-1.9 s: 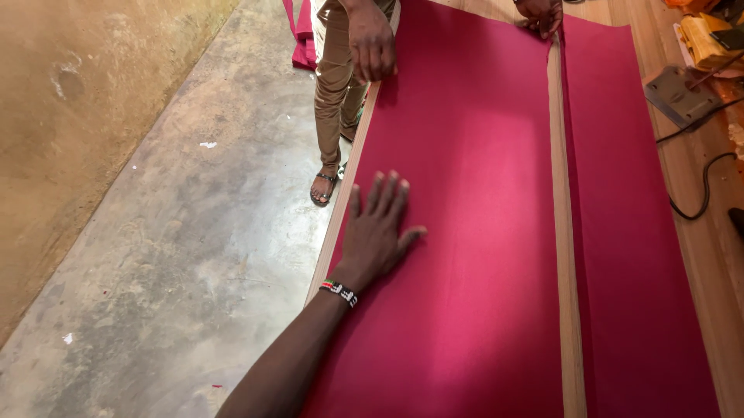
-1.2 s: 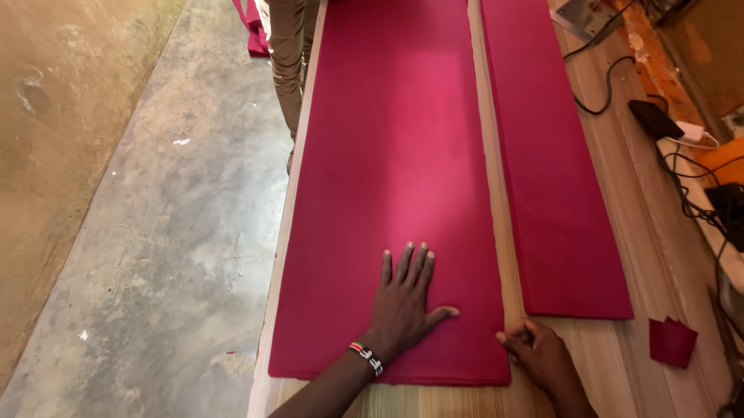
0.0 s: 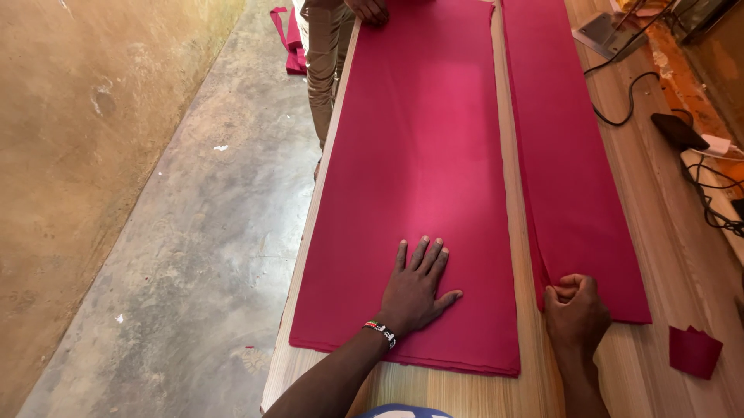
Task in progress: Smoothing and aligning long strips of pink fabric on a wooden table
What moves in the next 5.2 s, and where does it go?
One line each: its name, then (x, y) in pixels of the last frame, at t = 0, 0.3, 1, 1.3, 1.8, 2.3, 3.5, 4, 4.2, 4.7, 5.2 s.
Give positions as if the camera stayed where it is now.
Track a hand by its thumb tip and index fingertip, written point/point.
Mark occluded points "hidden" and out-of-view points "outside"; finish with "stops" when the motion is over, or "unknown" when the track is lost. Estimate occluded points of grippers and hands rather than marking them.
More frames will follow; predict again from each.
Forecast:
long pink fabric strip: (564, 139) (563, 140) (566, 136) (563, 135) (566, 148) (554, 185) stops
left hand: (460, 292)/(445, 249) (460, 291)/(446, 249) (477, 278)/(460, 256) (487, 276)/(473, 258) (416, 289)/(412, 277) (392, 362)/(396, 339) (396, 349)/(395, 352) (397, 352)/(393, 356) stops
right hand: (553, 291)/(565, 285) (560, 281)/(572, 279) (639, 271)/(642, 275) (612, 269)/(632, 277) (537, 302)/(544, 298) (430, 367)/(430, 347) (417, 355)/(423, 355) (417, 358)/(422, 358) stops

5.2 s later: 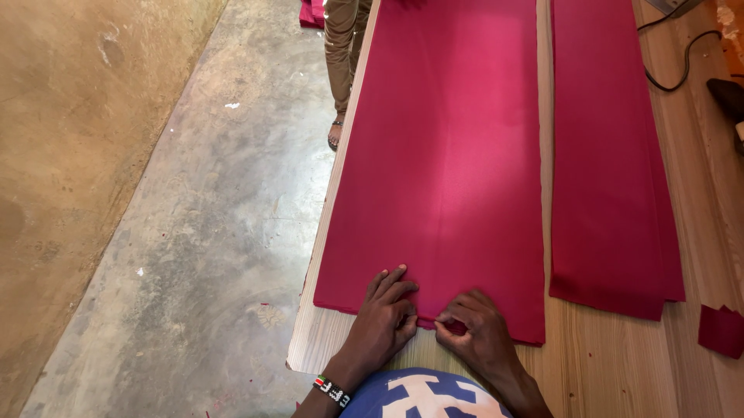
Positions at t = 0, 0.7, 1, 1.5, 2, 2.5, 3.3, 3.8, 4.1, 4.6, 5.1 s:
long pink fabric strip: (607, 144) (608, 140) (609, 141) (605, 151) (591, 124) (499, 88) (477, 99) (483, 105) (454, 139) (442, 151) (440, 156)
left hand: (416, 316)/(411, 320) (422, 314)/(414, 311) (422, 309)/(416, 305) (420, 312)/(415, 312) (423, 310)/(416, 303) (555, 228)/(512, 253) (485, 255)/(478, 254) (458, 188)/(450, 203) (365, 211)/(363, 211) (345, 262)/(328, 279) (334, 282)/(320, 297)
right hand: (439, 320)/(446, 326) (552, 258)/(580, 243) (552, 267)/(586, 262) (567, 261)/(591, 258) (621, 250)/(618, 262) (549, 260)/(547, 261) (476, 216)/(477, 220) (497, 217)/(484, 219) (544, 245)/(540, 251) (529, 274)/(547, 279) (532, 294)/(543, 302)

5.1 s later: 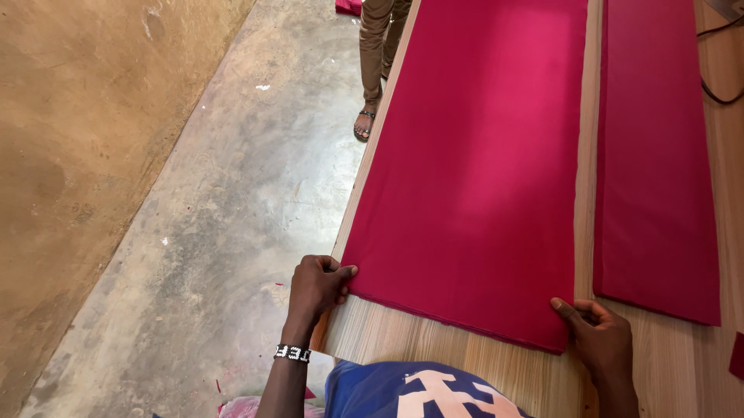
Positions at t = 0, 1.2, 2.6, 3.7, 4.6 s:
left hand: (356, 268)/(341, 282) (354, 276)/(337, 289) (344, 275)/(335, 286) (440, 307)/(433, 303) (419, 305)/(416, 300)
right hand: (554, 301)/(564, 311) (551, 316)/(560, 327) (556, 288)/(570, 284) (461, 316)/(462, 312) (481, 316)/(485, 317)

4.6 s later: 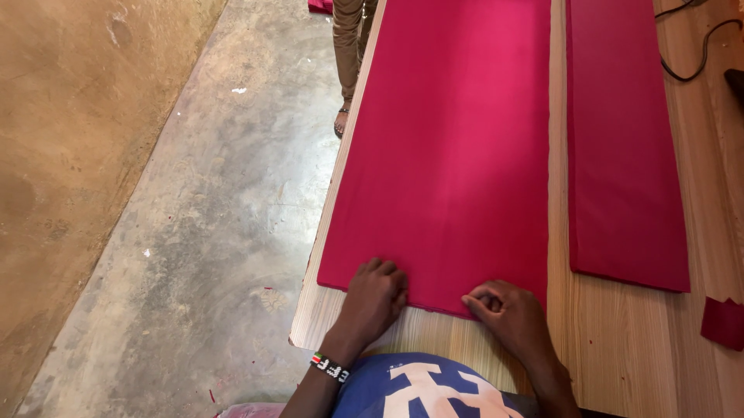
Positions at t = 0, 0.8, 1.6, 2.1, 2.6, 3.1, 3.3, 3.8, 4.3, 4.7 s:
long pink fabric strip: (449, 145) (476, 133) stops
long pink fabric strip: (620, 134) (623, 128) (624, 129) (626, 133) (626, 132) (623, 134) (619, 128) (574, 114) (521, 113) (464, 90)
left hand: (402, 295)/(399, 290) (358, 267)/(347, 273) (361, 272)/(347, 268) (362, 272)/(348, 269) (363, 272)/(348, 269) (362, 271)/(347, 269) (362, 272)/(347, 269) (382, 258)/(368, 253) (474, 222)/(449, 215) (478, 201)/(461, 197)
right hand: (464, 301)/(468, 302) (576, 246)/(589, 242) (589, 254)/(600, 252) (580, 255)/(604, 256) (588, 251)/(611, 263) (585, 255)/(610, 260) (608, 246)/(618, 262) (660, 252)/(657, 259) (578, 247)/(570, 256) (445, 247)/(455, 242)

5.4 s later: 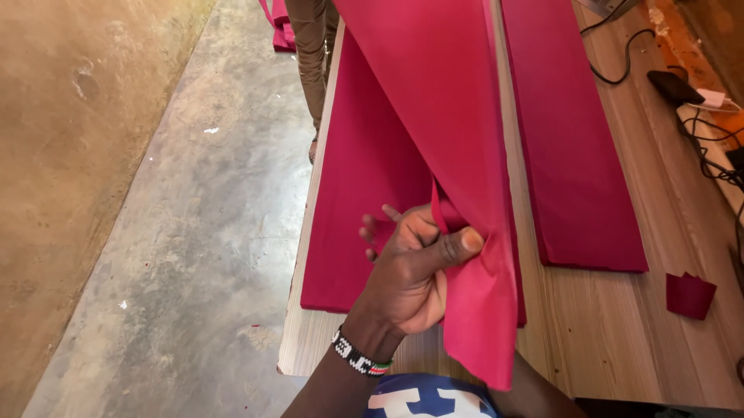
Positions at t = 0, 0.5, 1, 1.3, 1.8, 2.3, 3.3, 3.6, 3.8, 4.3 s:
long pink fabric strip: (448, 110) (436, 141) (419, 152) (424, 155) (424, 154) (421, 154) (418, 155) stops
left hand: (479, 237)/(489, 220) (340, 253)/(346, 247) (333, 261)/(338, 269) (334, 259)/(333, 270) (327, 264)/(320, 280) (317, 274)/(320, 277) (313, 280)/(313, 290) (312, 281)/(312, 293) (312, 281)/(310, 294) (307, 289)/(303, 302)
right hand: (476, 220)/(459, 210) (537, 267)/(528, 264) (534, 271)/(526, 275) (533, 281)/(526, 270) (530, 279)/(525, 272) (524, 288)/(528, 288) (517, 291)/(525, 293) (511, 292)/(519, 299) (509, 293)/(534, 304) (510, 302)/(537, 310)

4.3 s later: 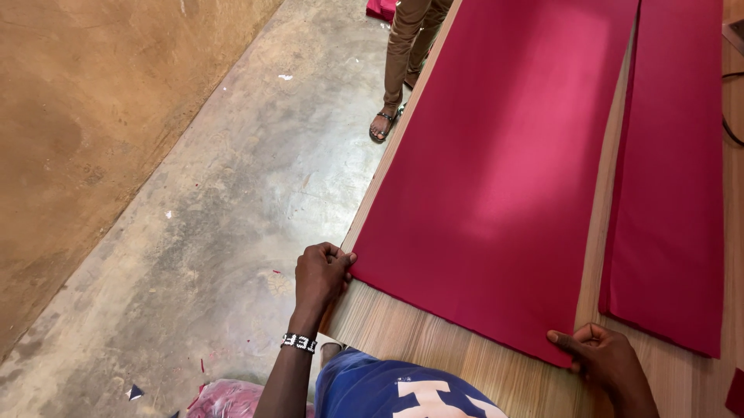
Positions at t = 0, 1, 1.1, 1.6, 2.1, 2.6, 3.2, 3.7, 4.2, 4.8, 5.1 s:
left hand: (354, 254)/(348, 266) (353, 252)/(347, 264) (353, 252)/(346, 263) (355, 265)/(356, 252) (347, 271)/(368, 260) (341, 268)/(361, 269) (350, 264)/(360, 269) (350, 268)/(355, 276) (358, 263)/(349, 275) (352, 255)/(347, 258) (351, 254)/(347, 262)
right hand: (548, 333)/(575, 351) (551, 341)/(573, 352) (551, 340)/(573, 352) (555, 342)/(573, 355) (556, 344)/(572, 350) (557, 345)/(570, 352) (557, 350)/(573, 358) (552, 354)/(568, 362) stops

